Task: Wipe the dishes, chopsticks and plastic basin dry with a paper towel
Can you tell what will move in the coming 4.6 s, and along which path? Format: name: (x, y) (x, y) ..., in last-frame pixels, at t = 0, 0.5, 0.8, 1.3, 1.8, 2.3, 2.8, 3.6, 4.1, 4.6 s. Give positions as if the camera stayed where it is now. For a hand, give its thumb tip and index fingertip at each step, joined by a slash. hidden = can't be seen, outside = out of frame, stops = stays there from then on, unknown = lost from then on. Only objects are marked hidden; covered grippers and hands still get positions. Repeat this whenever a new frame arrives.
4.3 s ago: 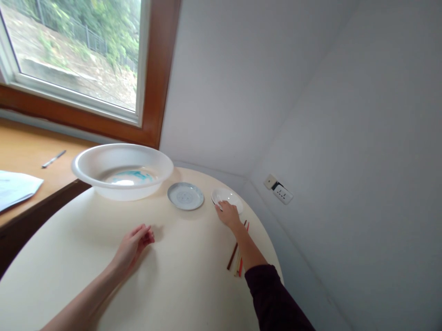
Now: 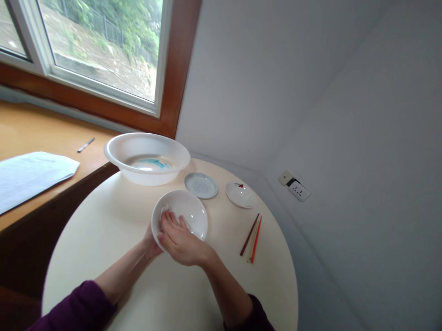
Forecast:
plain white bowl: hidden (178, 223) (177, 234) (178, 221) (183, 228) (180, 218) (185, 223) (179, 229) (177, 240) (184, 241)
white paper towel: (170, 219) (199, 234) (197, 237) (195, 234) (198, 238) (194, 234) (201, 237) (199, 238) (200, 239) (206, 241)
right hand: (158, 234)/(160, 214) (186, 260)/(176, 242) (198, 249)/(187, 246) (191, 246)/(180, 241) (193, 255)/(190, 248) (185, 251)/(183, 243) (192, 252)/(192, 244) (198, 249)/(193, 247) (202, 253)/(195, 247) (209, 252)/(202, 249)

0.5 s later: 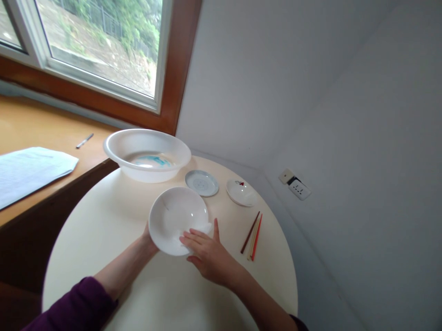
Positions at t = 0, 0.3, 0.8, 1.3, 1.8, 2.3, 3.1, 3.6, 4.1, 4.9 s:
plain white bowl: (179, 221) (177, 231) (179, 219) (184, 226) (181, 216) (186, 221) (180, 227) (179, 237) (185, 238) (187, 231)
white paper towel: (200, 232) (198, 235) (196, 232) (200, 236) (196, 232) (203, 235) (201, 236) (201, 237) (207, 239) (214, 214)
right hand: (187, 258)/(177, 240) (199, 247)/(188, 243) (192, 244)/(181, 239) (194, 253)/(192, 246) (186, 249)/(185, 241) (194, 250)/(193, 242) (200, 247)/(194, 245) (204, 251)/(196, 245) (210, 250)/(203, 246) (213, 251)/(215, 216)

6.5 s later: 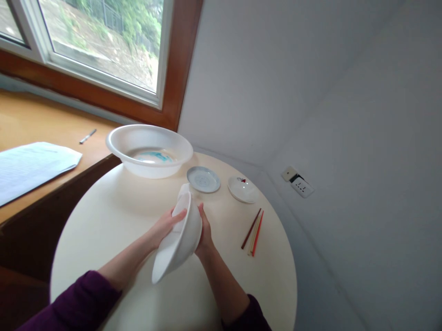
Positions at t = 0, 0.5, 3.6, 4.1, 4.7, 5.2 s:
plain white bowl: (179, 236) (182, 237) hidden (163, 221) (177, 215) (180, 210)
white paper towel: (184, 191) hidden (183, 225) hidden hidden hidden
left hand: (188, 210)/(190, 210) (179, 204)/(172, 201) unknown
right hand: (201, 200)/(179, 201) (197, 203)/(170, 213) (177, 236)/(173, 221) (179, 192)/(174, 173) (195, 212)/(177, 207) (195, 223)/(191, 210)

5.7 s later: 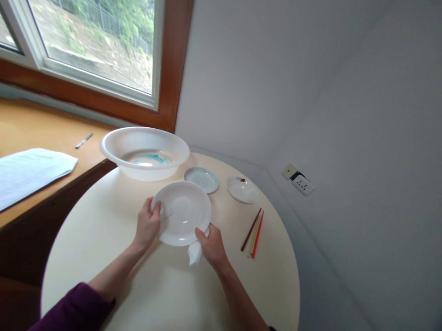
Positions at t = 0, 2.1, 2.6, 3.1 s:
plain white bowl: (181, 213) (202, 176) stops
white paper towel: (195, 251) (210, 192) (219, 193) (248, 188)
left hand: (161, 201)/(162, 200) (181, 212)/(185, 201) stops
right hand: (196, 227)/(193, 227) (210, 184)/(209, 181) (222, 184)/(227, 179) (251, 179)/(253, 177)

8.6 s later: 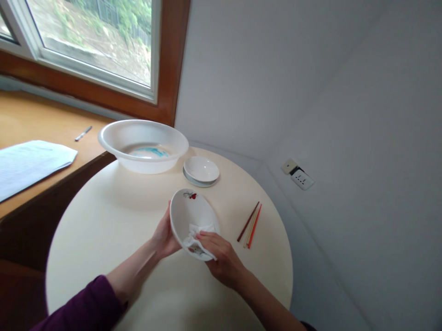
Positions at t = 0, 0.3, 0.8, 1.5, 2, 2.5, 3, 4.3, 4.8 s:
white bowl with red flower pattern: (194, 224) (195, 214) (195, 228) (189, 221) (194, 214) (190, 223) (198, 226) (186, 234) (184, 238)
white paper towel: (198, 236) (198, 230) (201, 242) (201, 241) (202, 234) (207, 237) (213, 239) (204, 194) (186, 199)
right hand: (202, 251)/(191, 242) (196, 242)/(188, 236) (206, 254)/(197, 246) (203, 251)/(197, 246) (200, 245)/(198, 238) (209, 247)/(207, 243) (217, 239)/(212, 239) (213, 216)/(212, 189) (206, 202)/(179, 208)

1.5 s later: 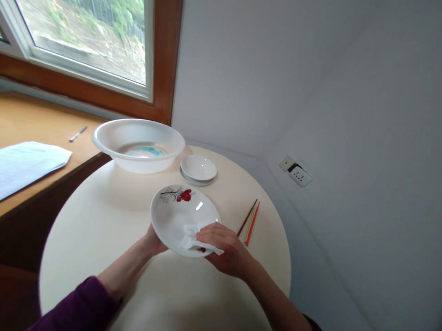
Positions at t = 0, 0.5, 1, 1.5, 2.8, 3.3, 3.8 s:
white bowl with red flower pattern: (185, 221) (190, 213) (186, 222) (194, 226) (183, 233) (180, 238) (175, 227)
white paper towel: (197, 240) (198, 233) (203, 236) (210, 237) (199, 193) (182, 198) hidden
left hand: (170, 207)/(190, 205) (164, 211)/(194, 204) (174, 206)/(194, 205) (181, 207)/(188, 207) (190, 215)/(189, 212) (190, 215)/(188, 209) unknown
right hand: (199, 251)/(193, 245) (196, 245)/(194, 237) (205, 246)/(203, 242) (214, 237)/(209, 238) (208, 215)/(208, 188) (202, 201)/(175, 208) (190, 212)/(163, 212)

